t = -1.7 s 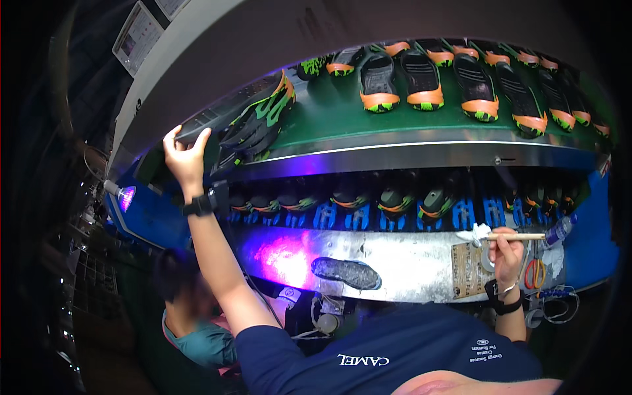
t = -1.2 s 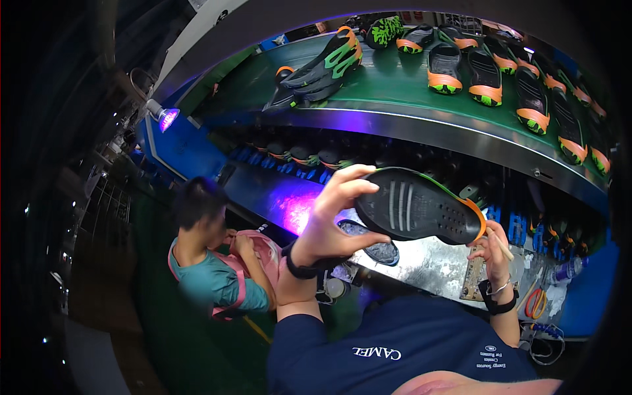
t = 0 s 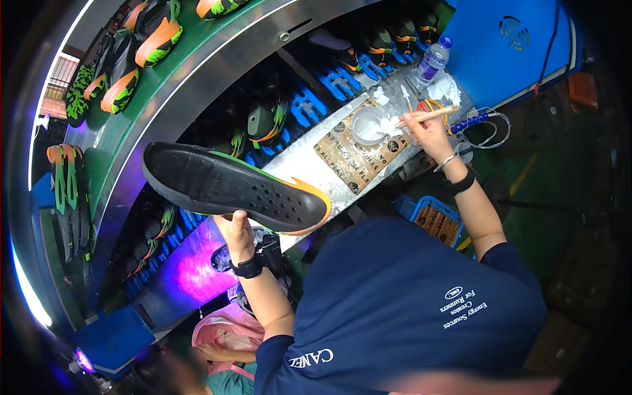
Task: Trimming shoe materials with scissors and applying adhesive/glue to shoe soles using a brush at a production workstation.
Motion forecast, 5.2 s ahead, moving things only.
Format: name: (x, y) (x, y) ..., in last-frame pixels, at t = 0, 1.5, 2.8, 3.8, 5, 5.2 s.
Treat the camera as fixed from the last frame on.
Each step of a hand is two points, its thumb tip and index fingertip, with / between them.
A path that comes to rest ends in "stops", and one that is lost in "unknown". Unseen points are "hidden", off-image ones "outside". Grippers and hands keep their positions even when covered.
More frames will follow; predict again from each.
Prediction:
black sole with orange heel and green trim: (235, 190) (246, 144) (232, 150) (247, 153) (277, 157) (280, 163)
wooden-handled glue brush wrapped in white cloth: (417, 118) (371, 132) (378, 134) (367, 130) (334, 80) (336, 85)
left hand: (240, 212)/(219, 186) (288, 197)/(252, 154) (288, 201)/(252, 168) (285, 190)/(236, 141) (300, 193)/(252, 139) (303, 197)/(256, 145)
right hand: (403, 120)/(399, 119) (356, 154)/(352, 152) (365, 150)/(359, 148) (349, 151)/(344, 150) (308, 101)/(302, 100) (303, 106)/(301, 103)

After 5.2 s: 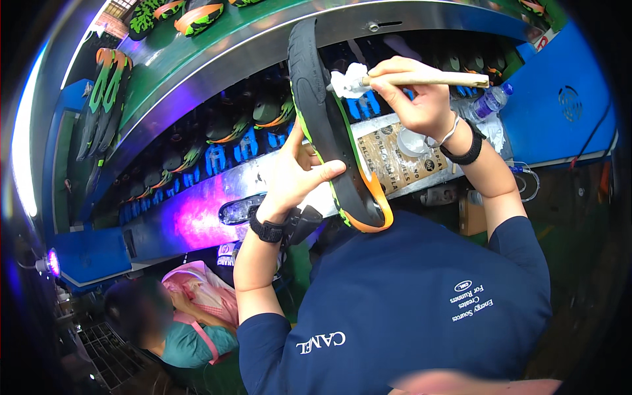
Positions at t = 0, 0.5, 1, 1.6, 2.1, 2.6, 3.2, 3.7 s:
black sole with orange heel and green trim: (334, 128) (262, 148) (132, 88) (142, 60) (140, 48) (134, 59) hidden hidden
wooden-handled glue brush wrapped in white cloth: (410, 79) (429, 86) (438, 108) (393, 106) (395, 109) (399, 108) (393, 106) (360, 95)
stack of black, green and orange soles: (105, 99) (105, 99) (105, 99) (105, 99) (105, 99) (105, 99) (97, 109) (92, 118)
left hand: (345, 166)/(317, 106) (243, 155)/(244, 124) (112, 96)/(131, 86) (141, 80)/(116, 98) (151, 56)/(105, 79) (140, 51)/(104, 65) (125, 73)/(107, 73) (80, 107)/(84, 120)
right hand: (376, 85)/(374, 82) (415, 93)/(407, 87) (427, 113)/(423, 107) (385, 109)/(382, 106) (388, 112)/(384, 108) (390, 111)/(387, 105) (384, 107)/(383, 103) (356, 98)/(355, 95)

